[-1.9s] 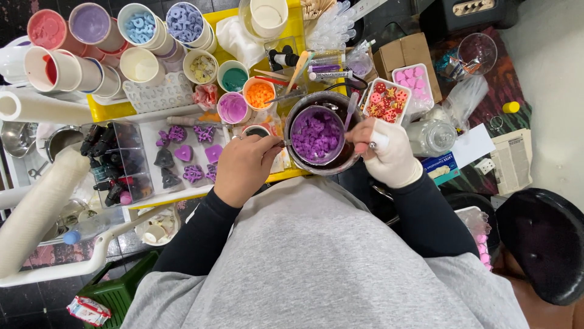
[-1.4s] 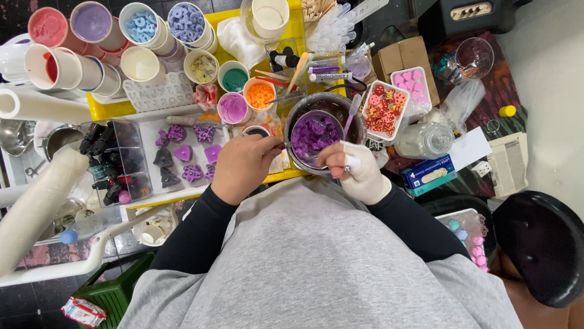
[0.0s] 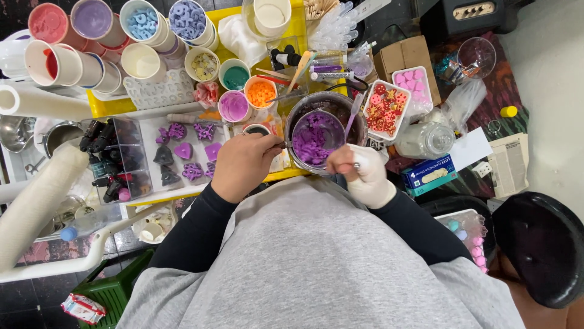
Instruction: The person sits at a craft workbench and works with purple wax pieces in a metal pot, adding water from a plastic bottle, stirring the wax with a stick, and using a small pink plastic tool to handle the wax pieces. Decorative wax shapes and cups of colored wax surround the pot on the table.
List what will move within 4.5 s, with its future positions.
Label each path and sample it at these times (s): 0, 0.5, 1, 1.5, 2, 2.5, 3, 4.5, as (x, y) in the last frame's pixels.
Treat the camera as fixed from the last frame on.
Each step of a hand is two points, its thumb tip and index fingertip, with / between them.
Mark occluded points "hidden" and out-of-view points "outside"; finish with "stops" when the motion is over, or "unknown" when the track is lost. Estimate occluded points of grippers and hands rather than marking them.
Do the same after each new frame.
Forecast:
thin metal stirring stick: (336, 164) (355, 147) (335, 155) (338, 160) (359, 132) (331, 153) (339, 160) (337, 161)
right hand: (339, 166)/(336, 169) (356, 140)/(356, 147) (337, 148)/(333, 148) (335, 164)/(335, 167) (360, 125)/(361, 133) (328, 148)/(326, 148) (338, 160)/(336, 166) (335, 160)/(332, 163)

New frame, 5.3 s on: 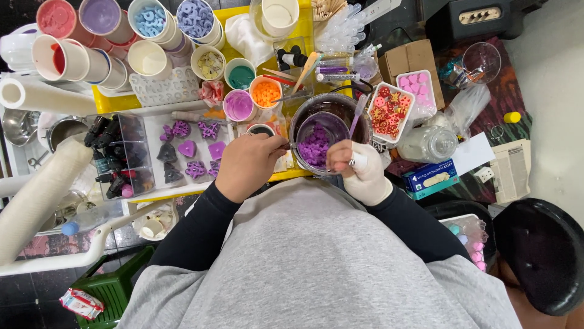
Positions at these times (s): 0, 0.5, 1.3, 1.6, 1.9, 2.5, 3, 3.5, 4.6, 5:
thin metal stirring stick: (336, 162) (348, 143) (349, 134) (351, 160) (338, 153) (344, 164) (355, 144) (345, 140) (354, 143) (333, 160)
purple wax pieces: (316, 145) (322, 141) (321, 141) (322, 149) (314, 142) (317, 142) (319, 143) (313, 137) (328, 148) (314, 148)
right hand: (330, 162)/(332, 164) (345, 137)/(346, 139) (346, 128)/(347, 131) (355, 151)/(356, 161) (337, 146)/(333, 151) (343, 158)/(338, 165) (356, 137)/(355, 140) (337, 138)/(333, 142) (352, 140)/(348, 141) (329, 159)/(325, 160)

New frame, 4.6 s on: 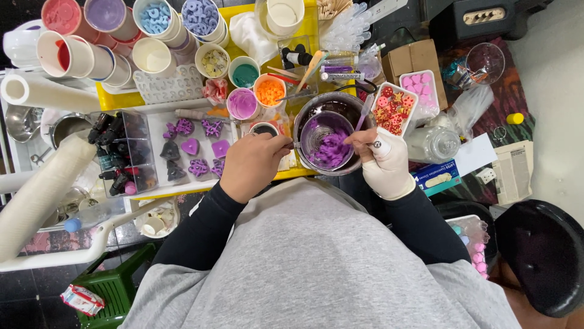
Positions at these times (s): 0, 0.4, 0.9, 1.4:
thin metal stirring stick: (356, 144) (336, 161) (352, 141) (343, 144)
purple wax pieces: (330, 149) (316, 149) (326, 151) (317, 137)
right hand: (355, 141)/(350, 142) (331, 159)/(327, 160) (349, 141)/(343, 136) (334, 142)/(334, 142)

